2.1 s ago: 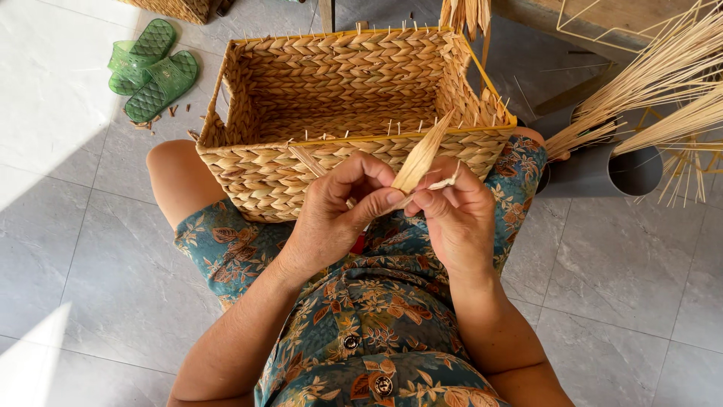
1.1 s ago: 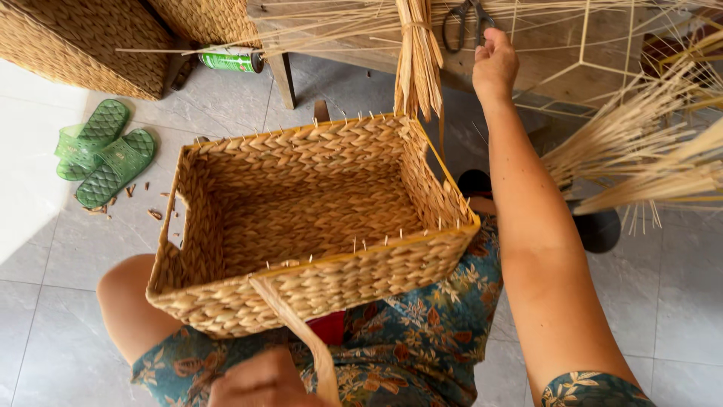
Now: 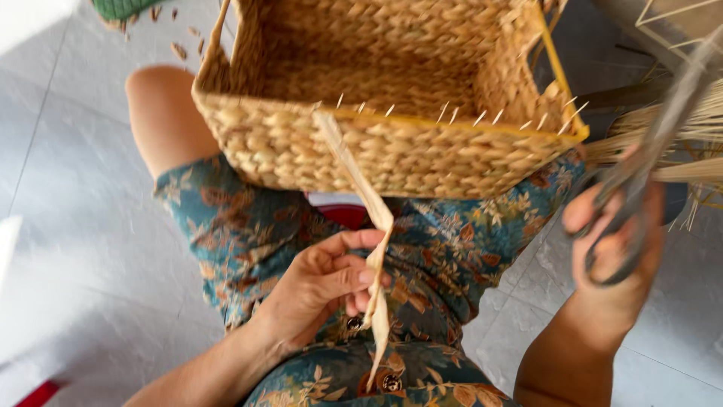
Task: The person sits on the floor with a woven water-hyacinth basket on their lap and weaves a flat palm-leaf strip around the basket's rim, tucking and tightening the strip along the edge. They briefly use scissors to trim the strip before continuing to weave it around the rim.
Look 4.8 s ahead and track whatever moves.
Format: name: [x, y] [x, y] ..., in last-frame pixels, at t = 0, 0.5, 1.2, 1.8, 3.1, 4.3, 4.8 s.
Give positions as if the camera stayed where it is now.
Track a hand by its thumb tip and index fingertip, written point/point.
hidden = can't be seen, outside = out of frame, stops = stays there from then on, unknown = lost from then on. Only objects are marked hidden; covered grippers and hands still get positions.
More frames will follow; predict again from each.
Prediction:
woven water-hyacinth basket: [384, 85] [384, 85] [384, 85] [384, 85] [384, 85] [356, 43] [359, 54]
flat pale palm-leaf strip: [382, 226] [358, 213] [363, 217] [367, 219] [331, 263] [270, 307] [260, 174]
dark metal scissors: [642, 170] [459, 315] [433, 322] [418, 326] outside hidden hidden
left hand: [364, 270]/[374, 237] [375, 282]/[379, 275] [384, 288]/[378, 231] [390, 284]/[385, 276] [355, 339]/[356, 327] [159, 103]/[144, 50] [241, 75]/[219, 72]
right hand: [594, 230]/[611, 171] [460, 354]/[475, 290] [430, 341]/[459, 286] [412, 337]/[451, 282] outside [260, 284]/[242, 273] unknown

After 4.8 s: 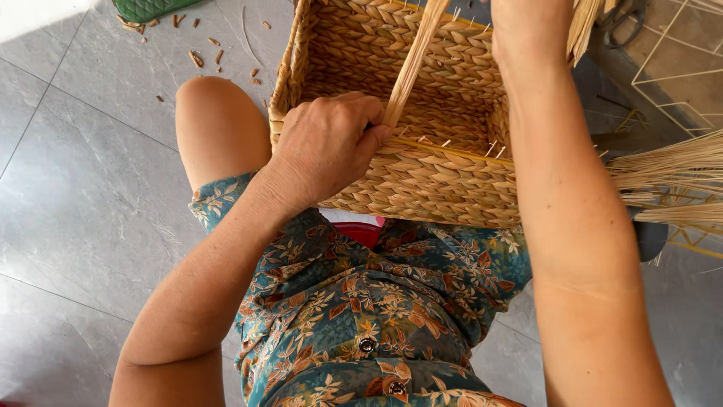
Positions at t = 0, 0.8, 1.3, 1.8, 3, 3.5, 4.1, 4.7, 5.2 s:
flat pale palm-leaf strip: [403, 189] [402, 69] [385, 78] [389, 70] [500, 251] [467, 159] [438, 80] [428, 87] [412, 91]
left hand: [387, 132]/[371, 128] [368, 157]/[355, 124] [369, 160]/[362, 130] [373, 138]/[356, 130] [379, 159]/[386, 137] [390, 135]/[380, 138] [393, 154]/[385, 138] [390, 162]/[378, 142] [389, 165]/[379, 139]

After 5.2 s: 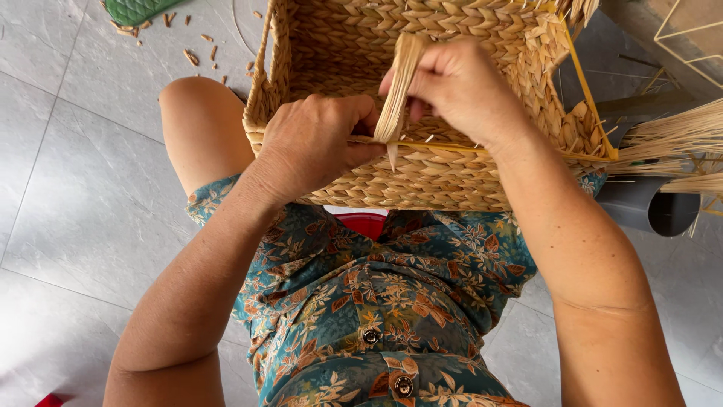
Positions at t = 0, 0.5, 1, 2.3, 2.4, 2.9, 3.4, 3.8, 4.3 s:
flat pale palm-leaf strip: [402, 70] [405, 78] [414, 246] [425, 65] [439, 57] [431, 83] [414, 105] [410, 101] [423, 217]
left hand: [382, 152]/[371, 125] [373, 132]/[369, 129] [377, 129]/[367, 127] [396, 151]/[400, 132] [400, 155]/[396, 134] [400, 159]/[384, 140] [392, 168]/[396, 135] [394, 131]/[384, 132] [402, 123]/[384, 127]
right hand: [394, 74]/[387, 86] [396, 163]/[397, 151] [444, 229]/[433, 217] outside/[458, 23] [458, 6]/[452, 29] [447, 53]/[433, 58] [418, 82]/[405, 93] [406, 170]/[411, 156] [437, 187]/[423, 170]

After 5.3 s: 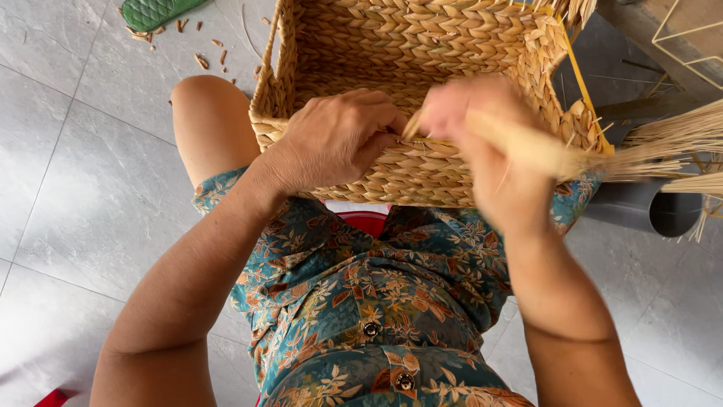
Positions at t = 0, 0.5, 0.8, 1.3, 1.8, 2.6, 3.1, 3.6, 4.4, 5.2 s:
woven water-hyacinth basket: [429, 96] [420, 100] [420, 103] [415, 107] [415, 107] [415, 102] [415, 105] [412, 109] stops
flat pale palm-leaf strip: [503, 136] [449, 92] [426, 73] [405, 100] [401, 119] [452, 216] [433, 231] [426, 81] [425, 117] [418, 125]
left hand: [397, 144]/[395, 132] [399, 144]/[387, 127] [395, 155]/[385, 138] [390, 157]/[382, 124] [398, 136]/[381, 132] [398, 139]/[392, 122] [397, 169]/[412, 144] [406, 161]/[405, 143] [411, 166]/[394, 139] [398, 157]/[396, 152]

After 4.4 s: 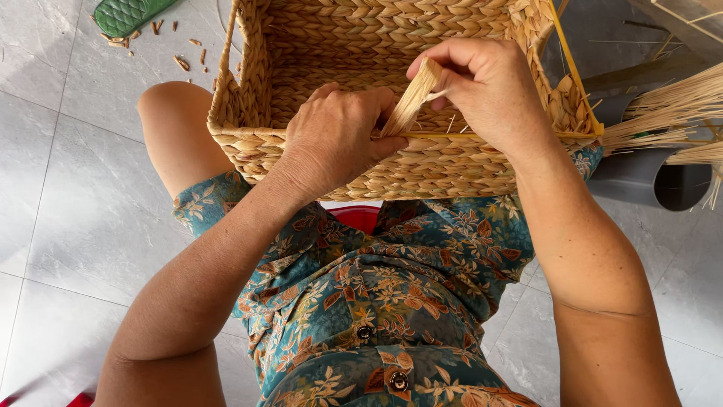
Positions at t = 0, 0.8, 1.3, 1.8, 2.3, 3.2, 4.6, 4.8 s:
woven water-hyacinth basket: [401, 88] [402, 88] [400, 90] [402, 87] [399, 93] [399, 103] stops
flat pale palm-leaf strip: [416, 90] [408, 100] [423, 194] [478, 176] [442, 69] [413, 106] [411, 132] [414, 131]
left hand: [405, 145]/[385, 118] [390, 136]/[388, 131] [401, 131]/[379, 135] [405, 136]/[390, 128] [401, 157]/[393, 134] [395, 158]/[385, 120] [401, 139]/[387, 135] [406, 133]/[389, 133]
right hand: [423, 63]/[413, 62] [430, 111]/[424, 84] [450, 241]/[454, 239] [458, 174]/[449, 167] [442, 57]/[432, 46] [422, 82]/[408, 76] [429, 127]/[426, 104] [408, 169]/[418, 153]

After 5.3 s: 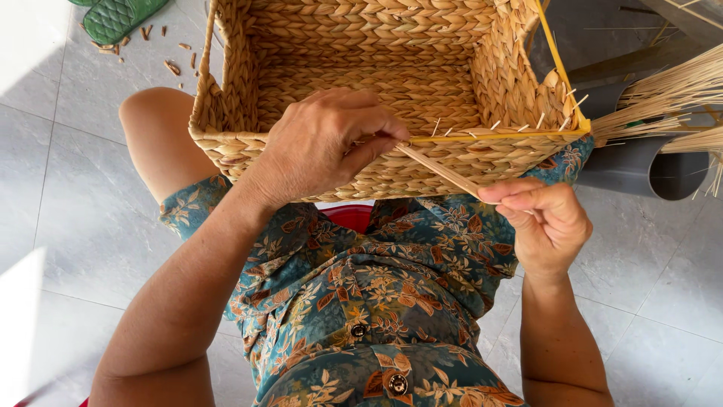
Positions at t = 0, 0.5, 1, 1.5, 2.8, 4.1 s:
woven water-hyacinth basket: [386, 90] [383, 85] [378, 89] [372, 97] [370, 93] [365, 99]
flat pale palm-leaf strip: [454, 177] [445, 59] [423, 97] [417, 120] [400, 147] [408, 92]
left hand: [394, 144]/[399, 133] [406, 113]/[391, 122] [406, 153]/[396, 128] [393, 157]/[385, 134] [403, 125]/[383, 116] [410, 137]/[394, 138]
right hand: [506, 200]/[517, 199] [466, 35]/[438, 21] [426, 73]/[415, 69] [412, 113]/[406, 107] [399, 165]/[405, 168] [414, 90]/[398, 84]

